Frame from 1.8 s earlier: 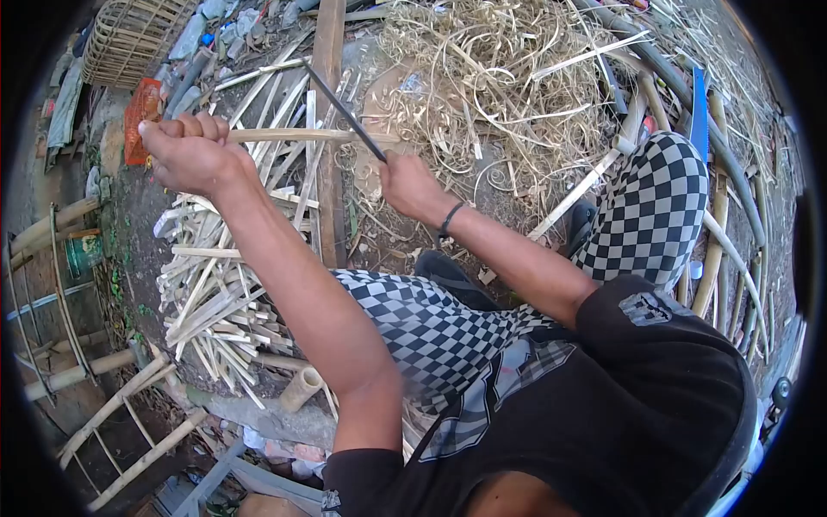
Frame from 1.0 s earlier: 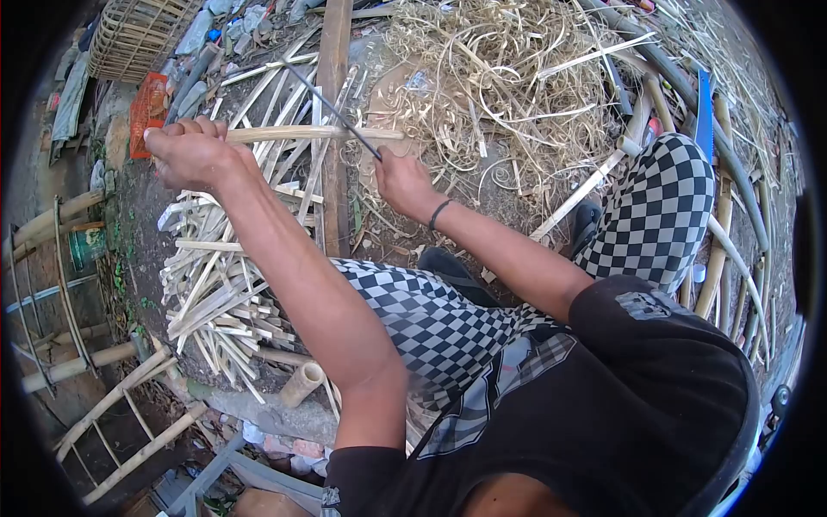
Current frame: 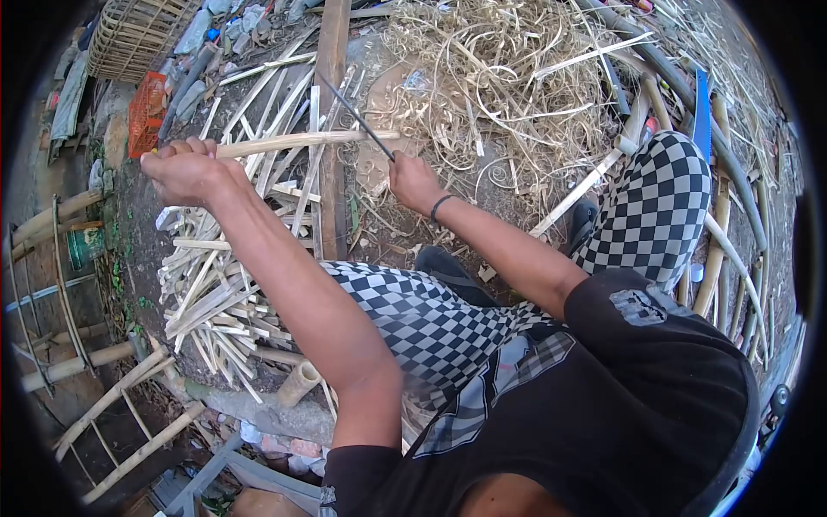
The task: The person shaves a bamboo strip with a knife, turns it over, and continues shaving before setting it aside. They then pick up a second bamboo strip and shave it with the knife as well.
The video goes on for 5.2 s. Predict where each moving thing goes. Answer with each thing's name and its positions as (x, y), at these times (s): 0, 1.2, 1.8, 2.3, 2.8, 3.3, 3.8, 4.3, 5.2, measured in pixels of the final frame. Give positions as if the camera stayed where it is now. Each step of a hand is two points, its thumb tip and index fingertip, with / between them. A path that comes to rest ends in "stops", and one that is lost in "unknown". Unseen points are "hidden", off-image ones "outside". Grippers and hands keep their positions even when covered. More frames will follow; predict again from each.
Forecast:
long dark-bladed knife: (366, 129) (425, 163) (431, 162) (348, 123) (358, 133) (370, 128) (380, 139) (350, 134) (347, 131)
thin pale bamboo strip: (284, 141) (276, 143) (281, 125) (289, 128) (280, 124) (283, 128) (284, 128) (281, 137) (284, 127)
left hand: (149, 149)/(171, 166) (139, 152)/(161, 157) (143, 123)/(172, 115) (151, 98)/(183, 138) (136, 127)/(174, 121) (145, 141)/(194, 138) (148, 132)/(182, 140) (147, 151)/(180, 156) (151, 127)/(188, 129)
right hand: (390, 168)/(393, 168) (432, 177)/(443, 177) (432, 181)/(434, 178) (388, 164)/(396, 157) (387, 174)/(399, 167) (387, 167)/(398, 163) (399, 174)/(405, 166) (372, 166)/(382, 159) (376, 175)/(386, 164)

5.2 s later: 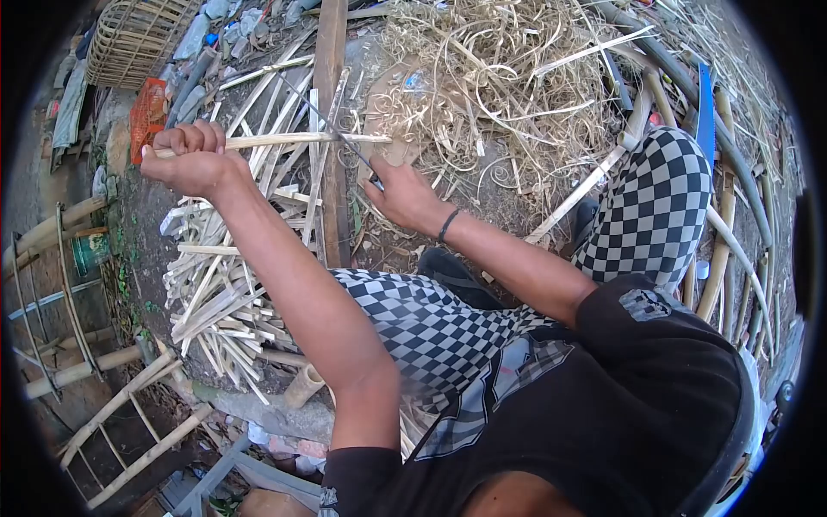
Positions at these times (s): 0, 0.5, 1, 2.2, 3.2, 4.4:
long dark-bladed knife: (342, 137) (333, 138) (385, 140) (422, 165) (314, 123) (318, 126)
left hand: (144, 145)/(179, 145) (145, 161)/(178, 166) (145, 161)/(176, 164) (142, 141)/(180, 141) (148, 134)/(175, 150) (148, 130)/(171, 151)
right hand: (373, 181)/(383, 169) (370, 184)/(379, 172) (395, 178)/(401, 168) (424, 189)/(432, 191) (367, 158)/(369, 155) (365, 158)/(371, 156)

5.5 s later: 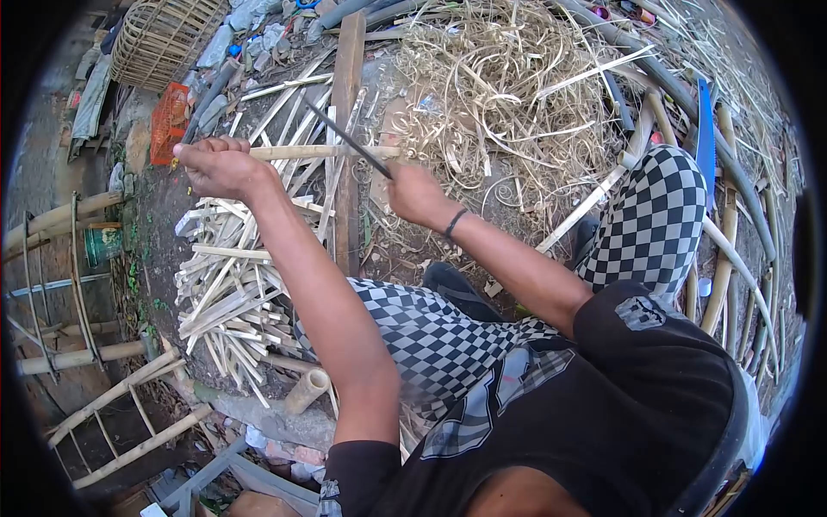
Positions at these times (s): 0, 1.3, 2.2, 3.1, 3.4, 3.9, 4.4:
long dark-bladed knife: (360, 150) (433, 181) (449, 176) stops
thin pale bamboo strip: (295, 151) (292, 147) (319, 88) (295, 53) (294, 56) (291, 61) (302, 59)
left hand: (171, 145)/(212, 158) (169, 146)/(194, 153) (182, 194)/(183, 176) (143, 188)/(145, 168) (147, 174)/(148, 159) stops
right hand: (393, 180)/(392, 172) (435, 199)/(442, 191) (487, 38)/(478, 33) outside outside outside (529, 19)/(527, 6)

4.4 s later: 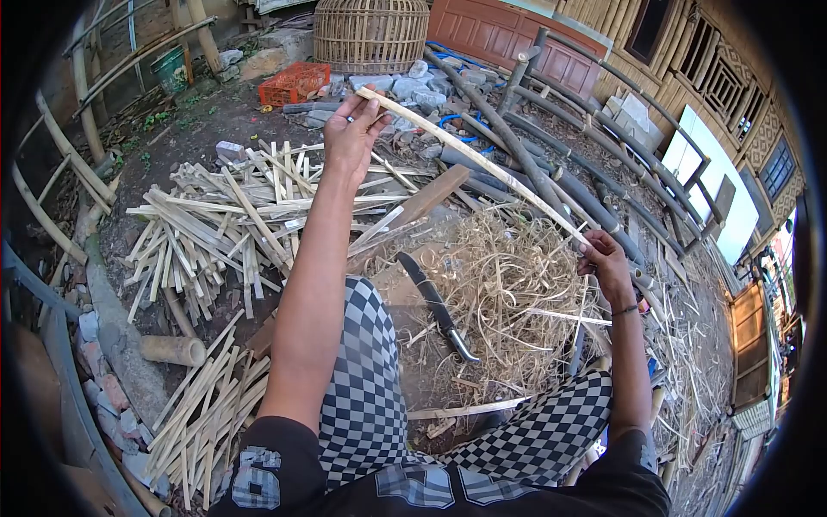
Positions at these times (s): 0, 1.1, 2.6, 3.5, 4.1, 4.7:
thin pale bamboo strip: (483, 162) (452, 170) hidden (177, 431) stops
left hand: (375, 96)/(374, 84) (378, 98)/(379, 88) (147, 345)/(125, 317) (231, 291)/(224, 289) (244, 276)/(240, 271) (242, 271)/(243, 274)
right hand: (582, 241)/(585, 235) (566, 244)/(564, 239) (471, 261)/(463, 251) (497, 273)/(495, 271) stops

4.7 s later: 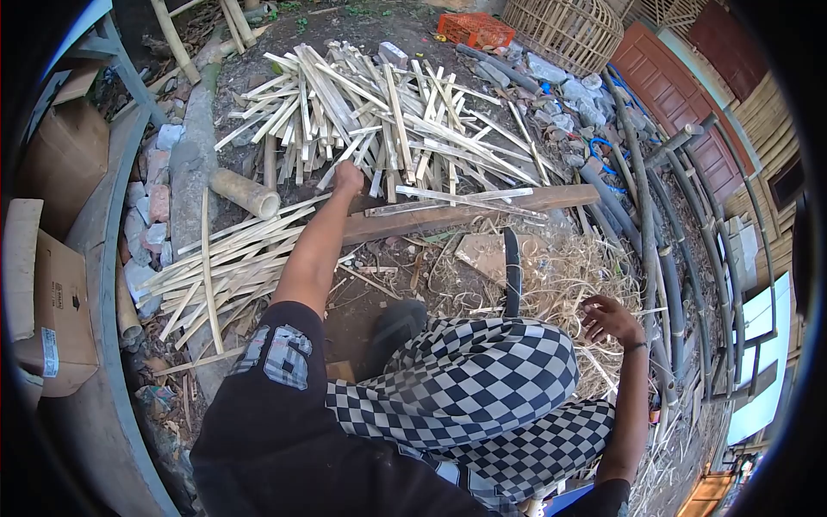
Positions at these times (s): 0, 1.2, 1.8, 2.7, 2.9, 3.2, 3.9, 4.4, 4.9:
long dark-bladed knife: (512, 282) (512, 282) (512, 282) (512, 282) (512, 282) (526, 287) (525, 287) (625, 263) (705, 262)
thicker tan bamboo strip: (344, 145) (369, 46) (617, 219) (612, 217) (609, 204) (601, 198) (588, 198) (587, 198) (598, 247)
left hand: (358, 166)/(356, 170) outside (448, 150)/(435, 177) (653, 195)/(657, 187) (642, 198)/(643, 190) (640, 196)/(645, 185) (623, 185)/(629, 173) (609, 180)/(613, 171) (607, 243)/(616, 230)
right hand: (587, 305)/(585, 304) (590, 291)/(586, 288) (670, 245)/(651, 231) (603, 229)/(607, 219) (557, 289)/(568, 279) (511, 316)/(526, 314) (508, 323)/(519, 317) (579, 274)/(579, 281) (636, 270)/(640, 256)

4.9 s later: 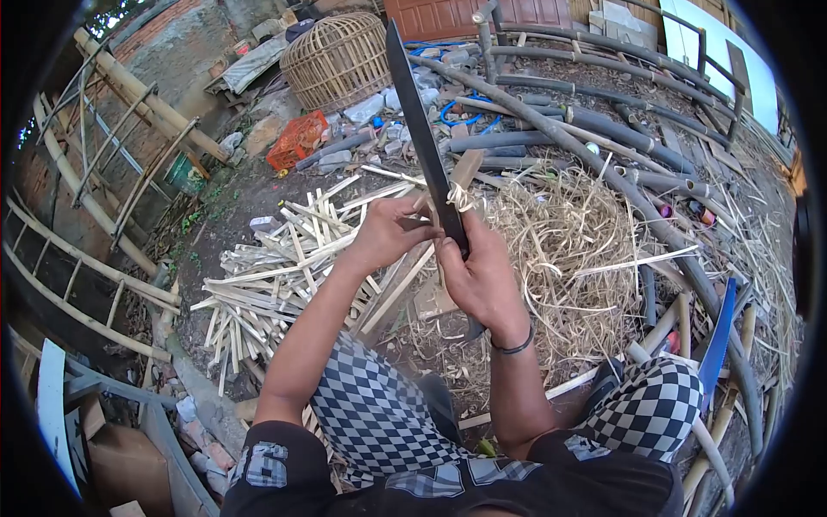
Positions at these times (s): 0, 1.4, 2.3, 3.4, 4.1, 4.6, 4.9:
long dark-bladed knife: (437, 181) (430, 246) (422, 275) (427, 256) (426, 261) (428, 246) (434, 251)
thicker tan bamboo strip: (437, 239) (426, 265) (444, 268) (433, 274) stops
left hand: (439, 228)/(437, 209) (445, 262)/(440, 249) (445, 272)/(454, 259) (451, 278)/(456, 268) stops
right hand: (454, 234)/(449, 217) (442, 259)/(443, 290) (445, 323)/(472, 263) (457, 301)/(459, 274) (456, 304)/(462, 276) (458, 298)/(460, 279) (458, 297)/(459, 279)

